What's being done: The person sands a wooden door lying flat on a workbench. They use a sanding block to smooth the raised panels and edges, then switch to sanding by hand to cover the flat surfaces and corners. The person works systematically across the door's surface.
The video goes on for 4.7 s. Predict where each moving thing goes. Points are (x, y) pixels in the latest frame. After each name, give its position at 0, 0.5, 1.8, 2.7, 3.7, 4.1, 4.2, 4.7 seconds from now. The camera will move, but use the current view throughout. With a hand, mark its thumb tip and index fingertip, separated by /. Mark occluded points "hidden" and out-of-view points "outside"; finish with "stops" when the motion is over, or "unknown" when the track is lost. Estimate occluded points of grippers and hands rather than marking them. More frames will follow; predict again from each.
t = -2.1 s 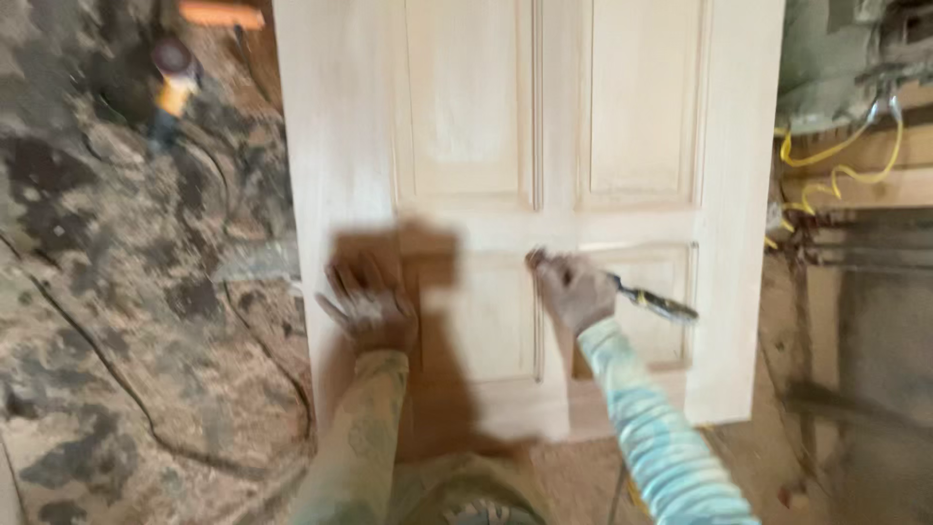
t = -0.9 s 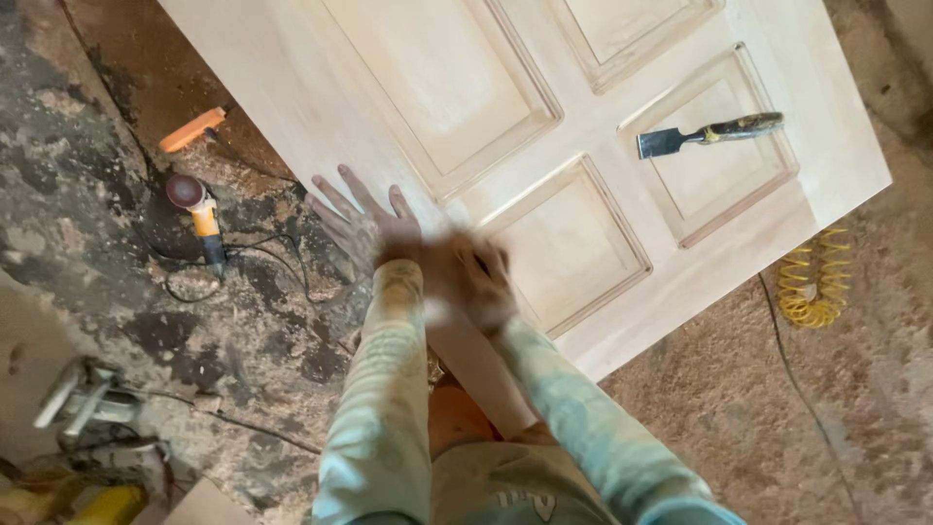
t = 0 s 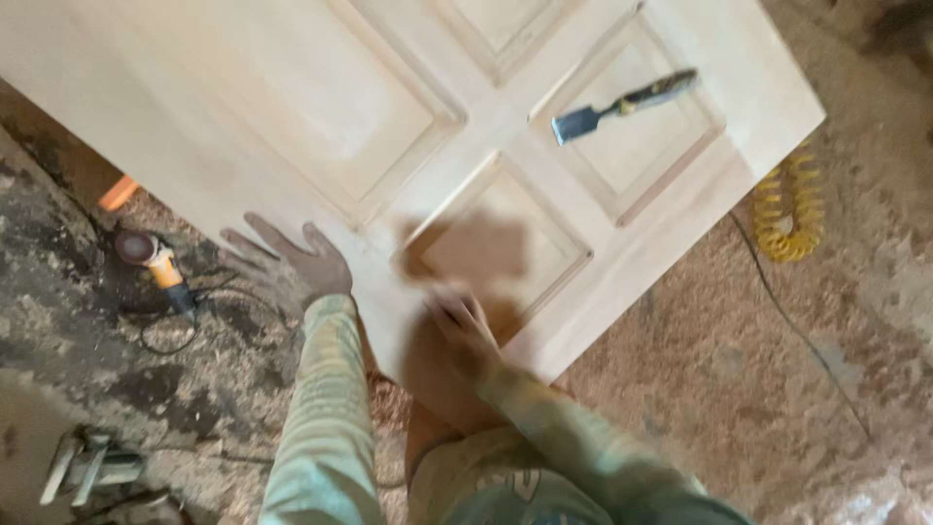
black-handled chisel: (624, 105) (624, 105) (631, 107) (532, 192) (512, 196) (516, 208) (518, 215) (533, 203)
left hand: (306, 222)/(241, 208) (304, 219)/(239, 204) (314, 221)/(251, 217) (375, 260)/(328, 267) (379, 259)/(332, 265) (372, 258)/(322, 262) (374, 258)/(321, 262) (379, 262)/(319, 264)
right hand: (442, 321)/(425, 296) (446, 324)/(440, 310) (614, 98)/(624, 95) (525, 183)/(526, 136) (521, 197)/(510, 154) (520, 204)/(507, 163) (521, 207)/(506, 170) (537, 171)/(518, 166)

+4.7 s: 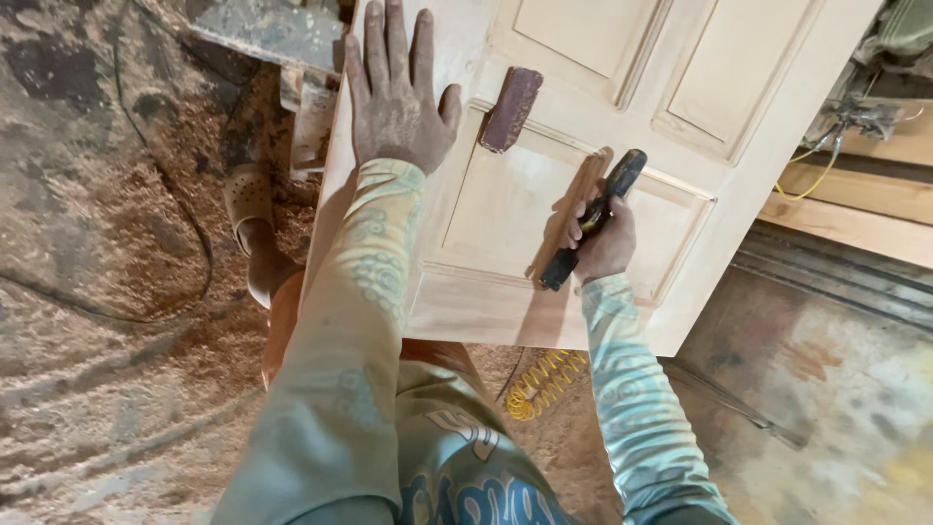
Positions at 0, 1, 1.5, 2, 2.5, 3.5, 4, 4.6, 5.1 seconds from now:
black-handled chisel: (595, 216) (596, 198) (581, 202) (578, 201) (579, 202) (580, 196) (574, 209) (564, 206) (568, 201)
left hand: (456, 91)/(420, 9) (454, 89)/(417, 24) (453, 86)/(416, 22) (454, 86)/(418, 23) (454, 87)/(419, 24) (453, 85)/(417, 20) (453, 83)/(416, 18) (455, 86)/(417, 24) (453, 87)/(417, 33)
right hand: (610, 203)/(598, 184) (580, 194)/(636, 157) (568, 198)/(619, 157) (565, 199)/(615, 156) (565, 202)/(610, 159) (566, 201)/(617, 163) (558, 203)/(609, 165) (549, 208)/(598, 167) (552, 205)/(601, 166)

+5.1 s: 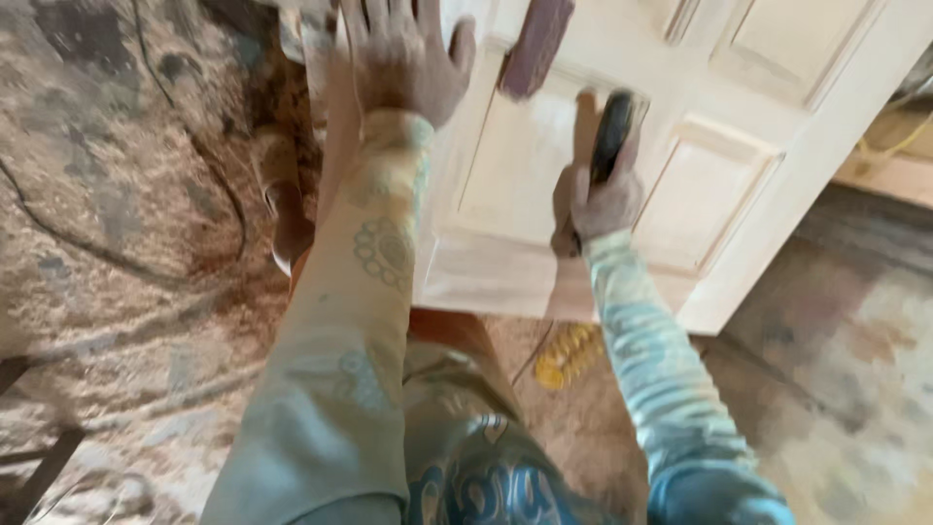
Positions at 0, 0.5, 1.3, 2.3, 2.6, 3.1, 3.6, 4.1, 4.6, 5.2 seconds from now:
black-handled chisel: (602, 163) (609, 162) (615, 163) (614, 172) (611, 173) (618, 169) (644, 201) (648, 248) (635, 266) (616, 262)
left hand: (470, 29)/outside (471, 29)/outside (469, 30)/outside (468, 25)/outside (473, 20)/outside (472, 17)/outside (471, 29)/outside (469, 27)/outside (492, 101)/(471, 38) (583, 297)/(573, 290)
right hand: (584, 169)/(642, 122) (591, 167)/(650, 118) (597, 167)/(657, 121) (599, 164)/(660, 120) (597, 166)/(659, 123) (603, 163)/(666, 121) (631, 187)/(668, 173) (653, 226)/(663, 228) (643, 270)/(653, 265) (647, 297)/(640, 252)

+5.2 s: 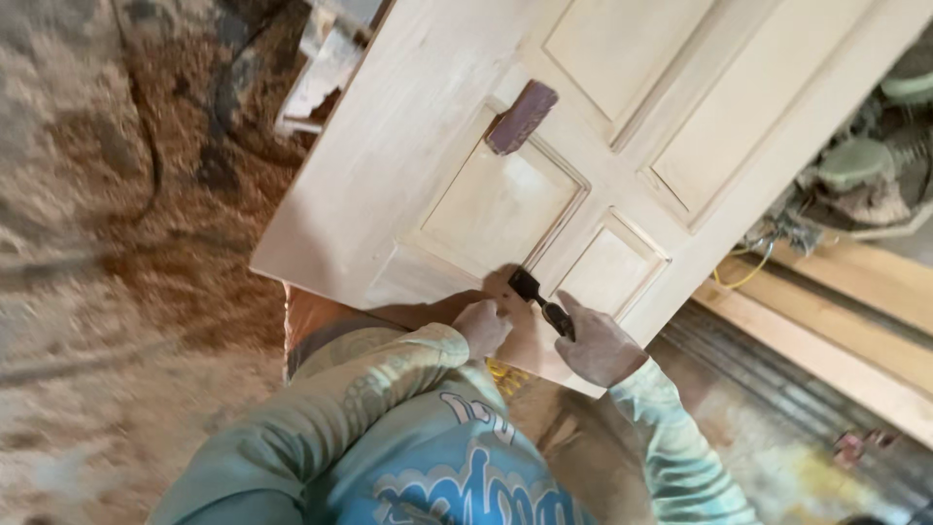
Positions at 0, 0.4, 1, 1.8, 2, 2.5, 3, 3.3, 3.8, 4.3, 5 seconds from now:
left hand: (503, 338)/(495, 331) (526, 297)/(544, 308) (525, 297)/(537, 307) (522, 298)/(535, 307) (522, 299)/(536, 306) (522, 300)/(537, 310) (528, 301)/(544, 312) (525, 298)/(538, 308) stops
right hand: (566, 340)/(565, 302) (567, 347)/(554, 307) (563, 347)/(553, 307) (556, 341)/(547, 305) (553, 338)/(545, 305) (552, 336)/(544, 306) (571, 346)/(562, 308) (564, 346)/(557, 310) (554, 337)/(548, 308) (548, 330)/(546, 317) (548, 337)/(542, 303)

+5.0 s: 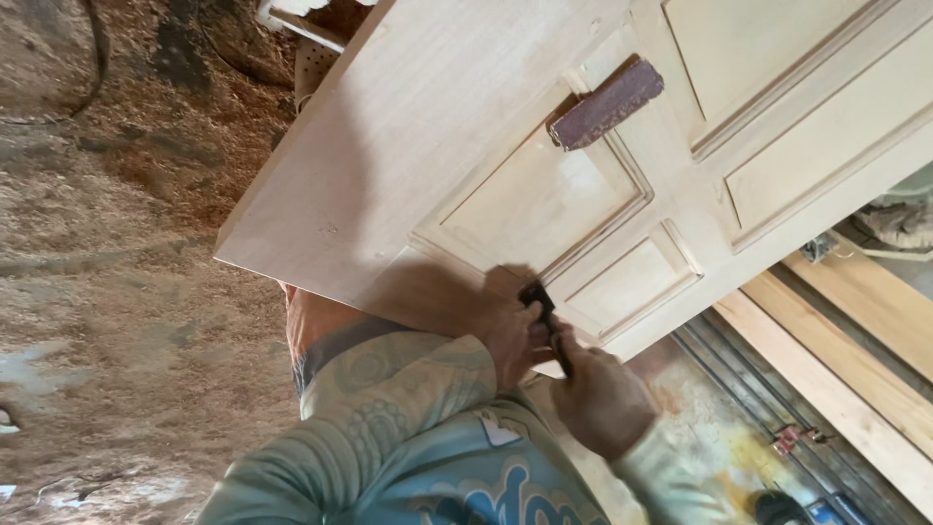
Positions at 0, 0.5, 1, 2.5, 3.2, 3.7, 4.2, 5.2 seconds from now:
black-handled chisel: (550, 324) (554, 323) (552, 324) (569, 343) (592, 298) (617, 237) (612, 223) (608, 220)
left hand: (537, 297)/(551, 317) (537, 299)/(553, 315) (535, 301)/(556, 317) (545, 308)/(565, 328) (537, 284)/(556, 314) (599, 262)/(607, 227) (636, 224)/(673, 176) (634, 222)/(667, 179)
right hand: (569, 374)/(565, 326) (576, 372)/(571, 332) (571, 369)/(567, 337) (586, 401)/(588, 344) (581, 297)/(588, 277) (604, 231)/(621, 213) (600, 231)/(616, 210) (582, 228)/(615, 212)

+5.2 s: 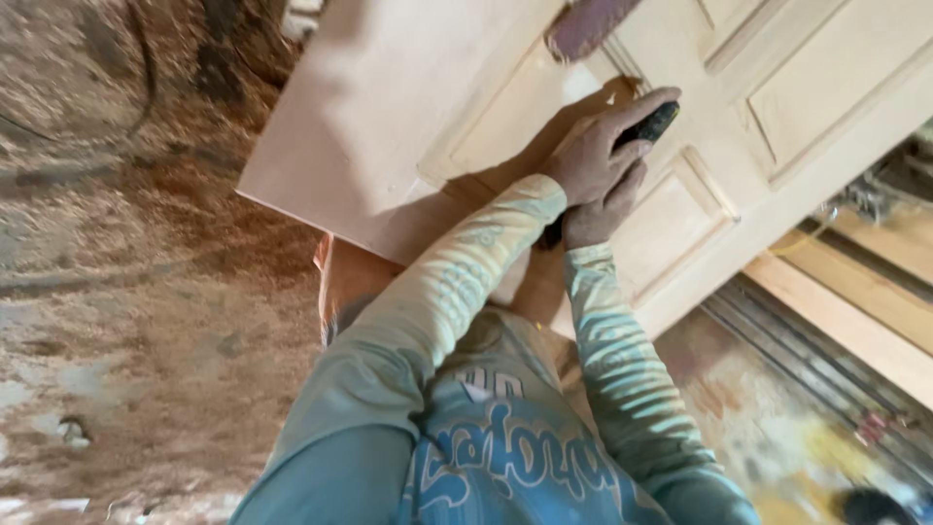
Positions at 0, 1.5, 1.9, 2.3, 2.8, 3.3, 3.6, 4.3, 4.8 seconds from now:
black-handled chisel: (621, 153) (622, 171) (623, 168) (625, 172) (634, 184) (625, 179) (625, 176) (626, 175) (654, 215)
left hand: (648, 149)/(675, 90) (649, 162)/(676, 104) (646, 162)/(676, 102) (652, 168)/(683, 111) (662, 183)/(701, 131) (662, 174)/(701, 124) (654, 174)/(693, 121) (650, 176)/(685, 124) (649, 177)/(674, 115)
right hand: (597, 169)/(630, 151) (600, 176)/(624, 158) (600, 172)/(627, 154) (596, 177)/(625, 164) (604, 191)/(632, 176) (612, 182)/(628, 169) (607, 179)/(623, 170) (605, 181)/(619, 173) (640, 211)/(655, 205)

